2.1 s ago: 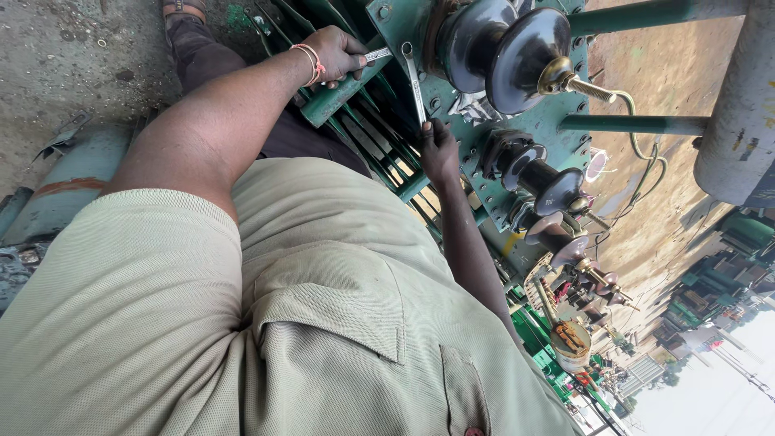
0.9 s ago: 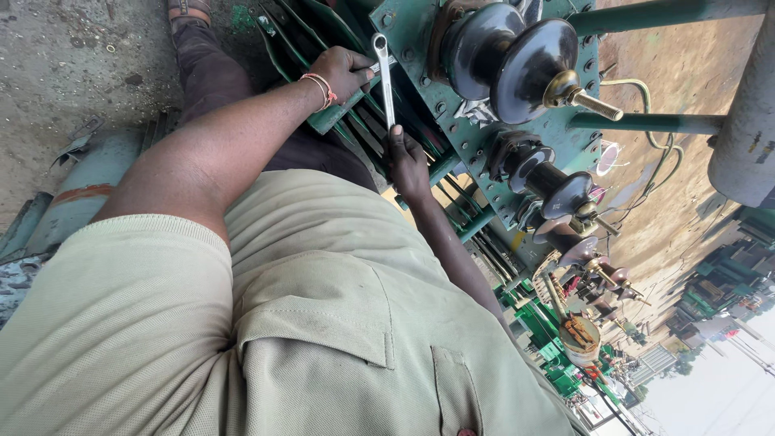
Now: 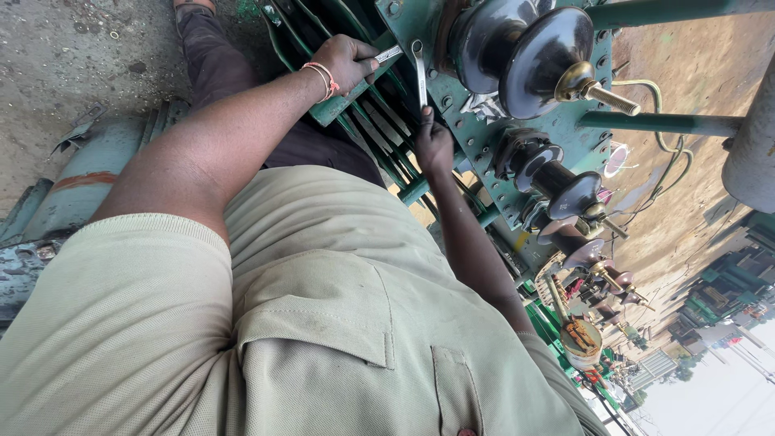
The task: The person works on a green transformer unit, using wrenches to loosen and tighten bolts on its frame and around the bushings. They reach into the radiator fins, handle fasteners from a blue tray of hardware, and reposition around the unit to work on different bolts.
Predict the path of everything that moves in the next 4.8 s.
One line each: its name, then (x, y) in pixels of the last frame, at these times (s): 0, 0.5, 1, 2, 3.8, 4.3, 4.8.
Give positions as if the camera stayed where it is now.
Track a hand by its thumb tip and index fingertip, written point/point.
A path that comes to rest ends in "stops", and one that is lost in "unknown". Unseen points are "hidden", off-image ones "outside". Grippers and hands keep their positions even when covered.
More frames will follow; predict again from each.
long silver double ring wrench: (423, 99) (364, 67) (395, 86) (435, 111) hidden hidden outside
short silver open-ended wrench: (372, 62) (382, 70) (391, 78) (381, 65) (401, 98) (397, 91) (389, 84)
left hand: (376, 64)/(384, 59) (377, 78)/(386, 77) (393, 81)/(401, 80) (383, 68)/(389, 66) (406, 103)/(413, 99) (401, 96)/(407, 91) (399, 91)/(406, 91)
right hand: (423, 102)/(414, 139) (364, 48)/(326, 33) outside (438, 120)/(432, 139) unknown

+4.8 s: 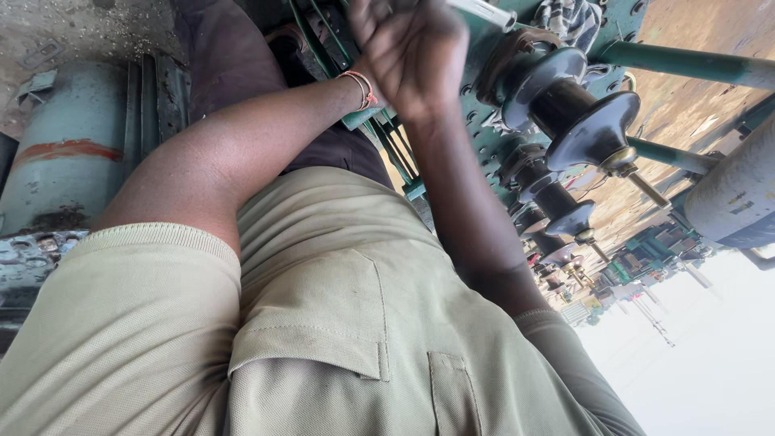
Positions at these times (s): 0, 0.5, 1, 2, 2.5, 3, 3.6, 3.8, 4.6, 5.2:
long silver double ring wrench: (466, 5) (427, 143) (457, 102) (393, 93) hidden hidden (421, 118) (430, 112) (424, 101) (414, 24)
short silver open-ended wrench: (405, 73) (397, 65) (393, 57) (403, 68) (410, 75) (410, 73) (392, 52) (387, 48) (387, 50) (394, 53)
left hand: (414, 82)/(419, 81) (400, 71)/(406, 70) (395, 62)/(403, 56) (404, 73)/(410, 72) (414, 83)/(422, 77) (414, 76)/(420, 71) (395, 57)/(404, 55) (390, 54)/(400, 51) (391, 56)/(401, 50) (410, 64)/(409, 55)
right hand: outside (434, 160)/(425, 173) (463, 110)/(459, 123) (392, 93)/(374, 98) unknown

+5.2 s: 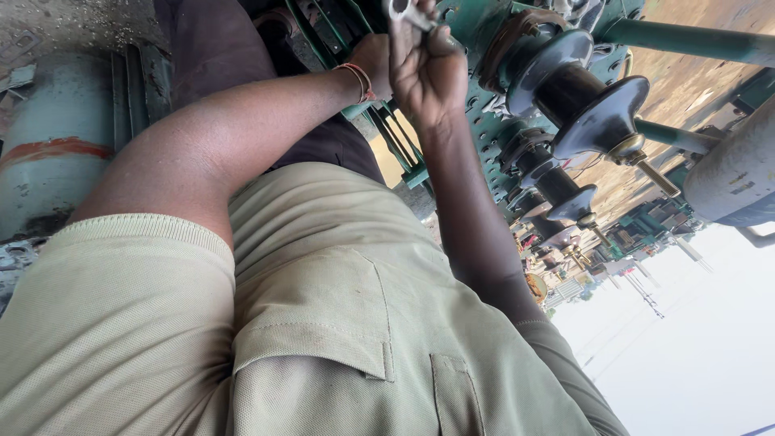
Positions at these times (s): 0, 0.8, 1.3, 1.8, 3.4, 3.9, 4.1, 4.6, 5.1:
long silver double ring wrench: (429, 25) (420, 70) (415, 94) (454, 86) (397, 82) (409, 80) (414, 79) (428, 76) (450, 81)
short silver open-ended wrench: (406, 51) (413, 55) (407, 41) (395, 38) (402, 49) (418, 55) (421, 54) (412, 40) (392, 29)
left hand: (421, 61)/(419, 52) (416, 60)/(424, 52) (401, 51)/(405, 48) (399, 44)/(406, 41) (405, 57)/(412, 43) (425, 62)/(432, 54) (430, 59)/(437, 54) (420, 41)/(428, 39) (395, 30)/(401, 28)

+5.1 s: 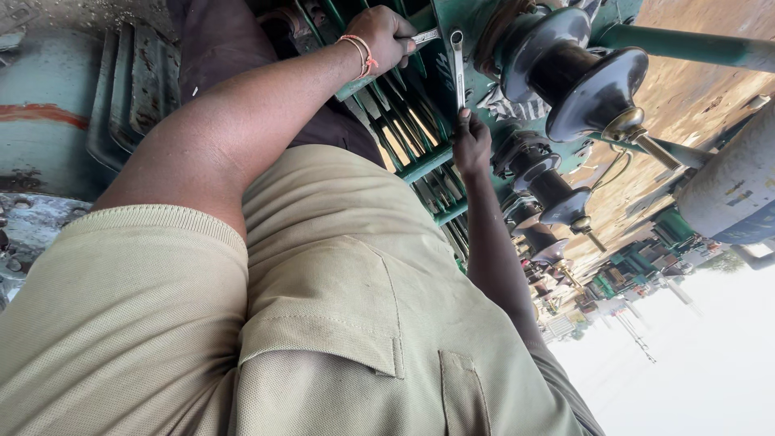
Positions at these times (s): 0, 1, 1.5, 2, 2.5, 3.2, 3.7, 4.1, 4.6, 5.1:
long silver double ring wrench: (461, 97) (402, 71) (414, 89) (425, 106) (435, 121) (456, 85) (407, 96) (388, 83) (390, 96) (440, 79)
short silver open-ended wrench: (409, 42) (418, 50) (420, 56) (412, 51) (403, 45) (399, 43) (400, 51) (396, 55) (381, 46) (377, 30)
left hand: (412, 43)/(418, 43) (418, 56)/(425, 55) (423, 59)/(426, 61) (420, 57)/(425, 54) (409, 50)/(418, 45) (405, 48)/(414, 42) (404, 55)/(411, 52) (396, 60)/(406, 49) (386, 50)/(394, 48) (379, 32)/(379, 42)
right hand: (465, 108)/(454, 129) (394, 62)/(381, 66) unknown

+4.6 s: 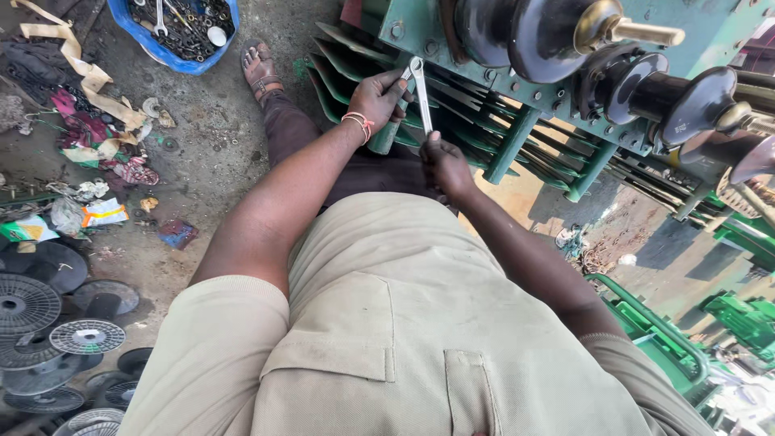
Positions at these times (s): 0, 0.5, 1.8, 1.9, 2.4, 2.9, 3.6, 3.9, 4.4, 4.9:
long silver double ring wrench: (426, 114) (466, 66) (400, 100) (393, 102) (414, 113) (447, 87) (437, 70) (440, 70) (367, 132) (421, 124)
short silver open-ended wrench: (401, 81) (391, 72) (381, 79) (381, 79) (378, 81) stops
left hand: (405, 82)/(413, 73) (393, 73)/(400, 78) (387, 79)/(392, 85) (386, 79)/(391, 85) (388, 76)/(392, 81) (384, 76)/(388, 80) (381, 74)/(383, 80) (379, 75)/(382, 81) (380, 82)/(384, 80) (382, 82)/(391, 74)
right hand: (436, 127)/(428, 155) (477, 72)/(484, 90) (409, 109)/(393, 131) (398, 114)/(376, 131) (420, 127)/(409, 145) (457, 93)/(455, 114) (456, 75)/(462, 79) (458, 70)/(461, 73) (381, 121)/(368, 148) (428, 137)/(415, 157)

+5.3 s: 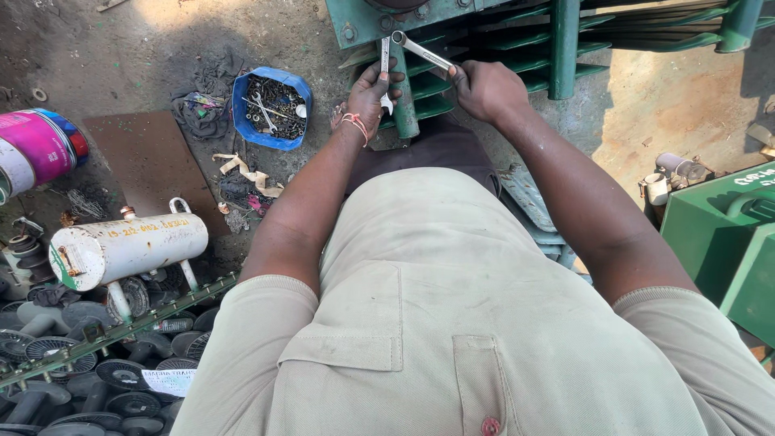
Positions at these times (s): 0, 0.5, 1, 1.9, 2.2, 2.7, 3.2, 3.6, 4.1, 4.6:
long silver double ring wrench: (440, 62) (438, 35) (433, 19) (404, 93) (432, 78) (444, 47) (455, 51) (440, 36) (431, 57) (414, 97)
left hand: (390, 67)/(397, 55) (390, 66)/(398, 57) (390, 67)/(397, 58) (390, 74)/(401, 71) (390, 80)/(398, 76) (381, 82)/(384, 72) (378, 78)/(380, 65) (380, 78)/(382, 65) (388, 84)/(389, 69) (372, 89)/(381, 82)
right hand: (450, 69)/(461, 81) (453, 34)/(470, 45) (452, 15)/(475, 16) (417, 73)/(417, 100) (442, 80)/(454, 101) (459, 50)/(469, 64) (470, 53)/(471, 55) (464, 41)/(439, 25) (452, 73)/(441, 46) (413, 107)/(406, 103)

